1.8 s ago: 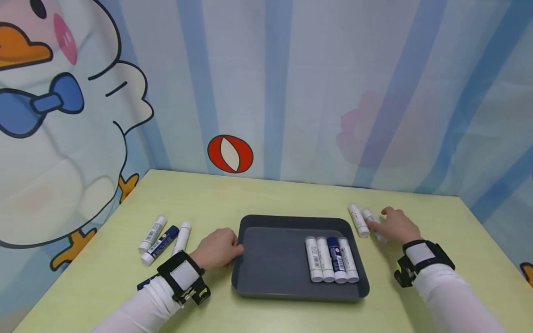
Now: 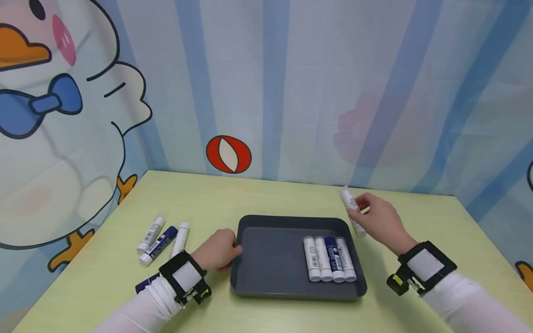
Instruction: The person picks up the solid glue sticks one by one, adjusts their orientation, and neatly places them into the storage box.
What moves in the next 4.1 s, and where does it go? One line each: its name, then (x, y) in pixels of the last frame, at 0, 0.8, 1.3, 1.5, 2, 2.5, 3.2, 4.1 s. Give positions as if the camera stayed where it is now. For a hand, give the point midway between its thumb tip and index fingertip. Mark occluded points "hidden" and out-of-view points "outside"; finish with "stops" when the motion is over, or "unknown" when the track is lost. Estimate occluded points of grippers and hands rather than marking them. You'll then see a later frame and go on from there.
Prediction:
white glue stick: (351, 204) (310, 227) (297, 246) (296, 250) (293, 256) (299, 261) stops
right hand: (344, 204) (307, 225) (294, 242) (293, 249) (288, 247) (290, 240) (291, 235) (330, 184)

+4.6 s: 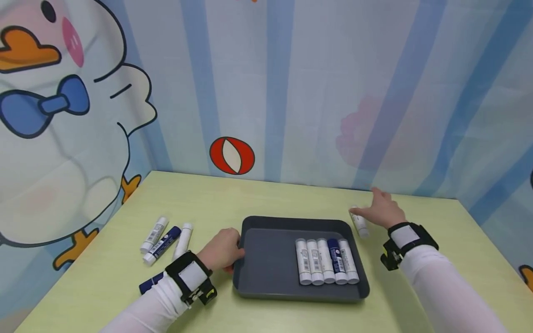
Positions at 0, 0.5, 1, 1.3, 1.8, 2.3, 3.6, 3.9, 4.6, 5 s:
white glue stick: (360, 221) (358, 220) (357, 217) (360, 209) (358, 197) (329, 214) (290, 260) (290, 263) stops

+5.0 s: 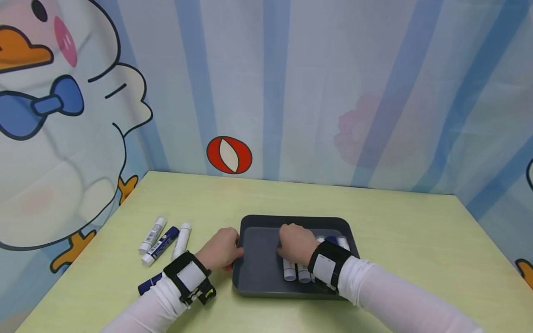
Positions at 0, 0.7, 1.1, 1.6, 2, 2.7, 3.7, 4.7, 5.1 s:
white glue stick: (288, 262) (288, 263) (286, 264) (290, 261) (290, 261) (290, 261) (266, 259) (245, 260) (245, 260)
right hand: (280, 239) (281, 241) (276, 238) (281, 237) (281, 237) (279, 236) (261, 237) (316, 211) (342, 227)

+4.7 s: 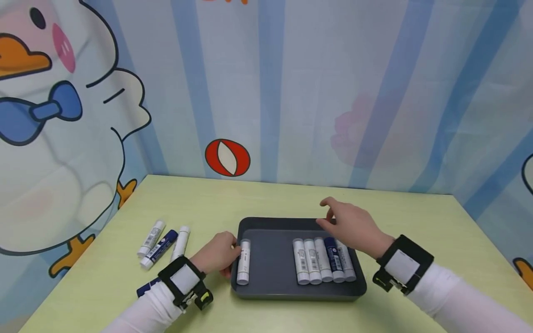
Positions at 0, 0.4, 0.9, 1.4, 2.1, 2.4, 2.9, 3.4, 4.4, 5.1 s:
dark blue glue stick: (148, 288) (148, 288) (148, 288) (148, 288) (148, 288) (159, 283) (165, 283) (222, 253) (271, 255) (276, 251)
left hand: (242, 245) (242, 245) (243, 245) (203, 222) (170, 276) (167, 278) (172, 276) (221, 250) (263, 244) (239, 241)
right hand: (314, 212) (340, 227) (343, 238) (342, 240) (342, 239) (342, 239) (342, 239) (301, 218) (275, 251) (277, 249)

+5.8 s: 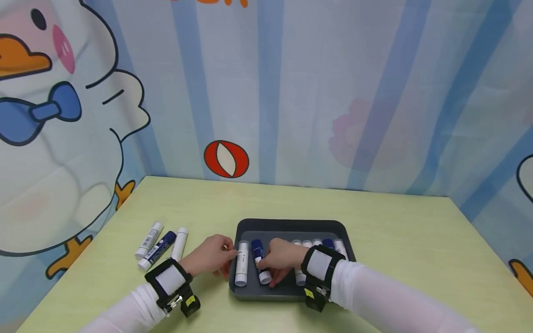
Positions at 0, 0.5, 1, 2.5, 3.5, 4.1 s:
left hand: (238, 249) (238, 249) (238, 249) (238, 249) (183, 235) (192, 243)
right hand: (262, 261) (257, 263) (254, 262) (341, 241) stops

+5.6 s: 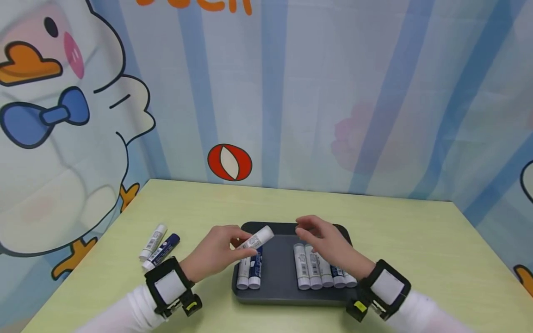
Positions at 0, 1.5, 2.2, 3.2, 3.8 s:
white glue stick: (254, 241) (276, 248) (268, 264) stops
left hand: (256, 242) (238, 250) (239, 259) stops
right hand: (294, 222) (279, 221) (268, 239) (271, 234) (329, 224)

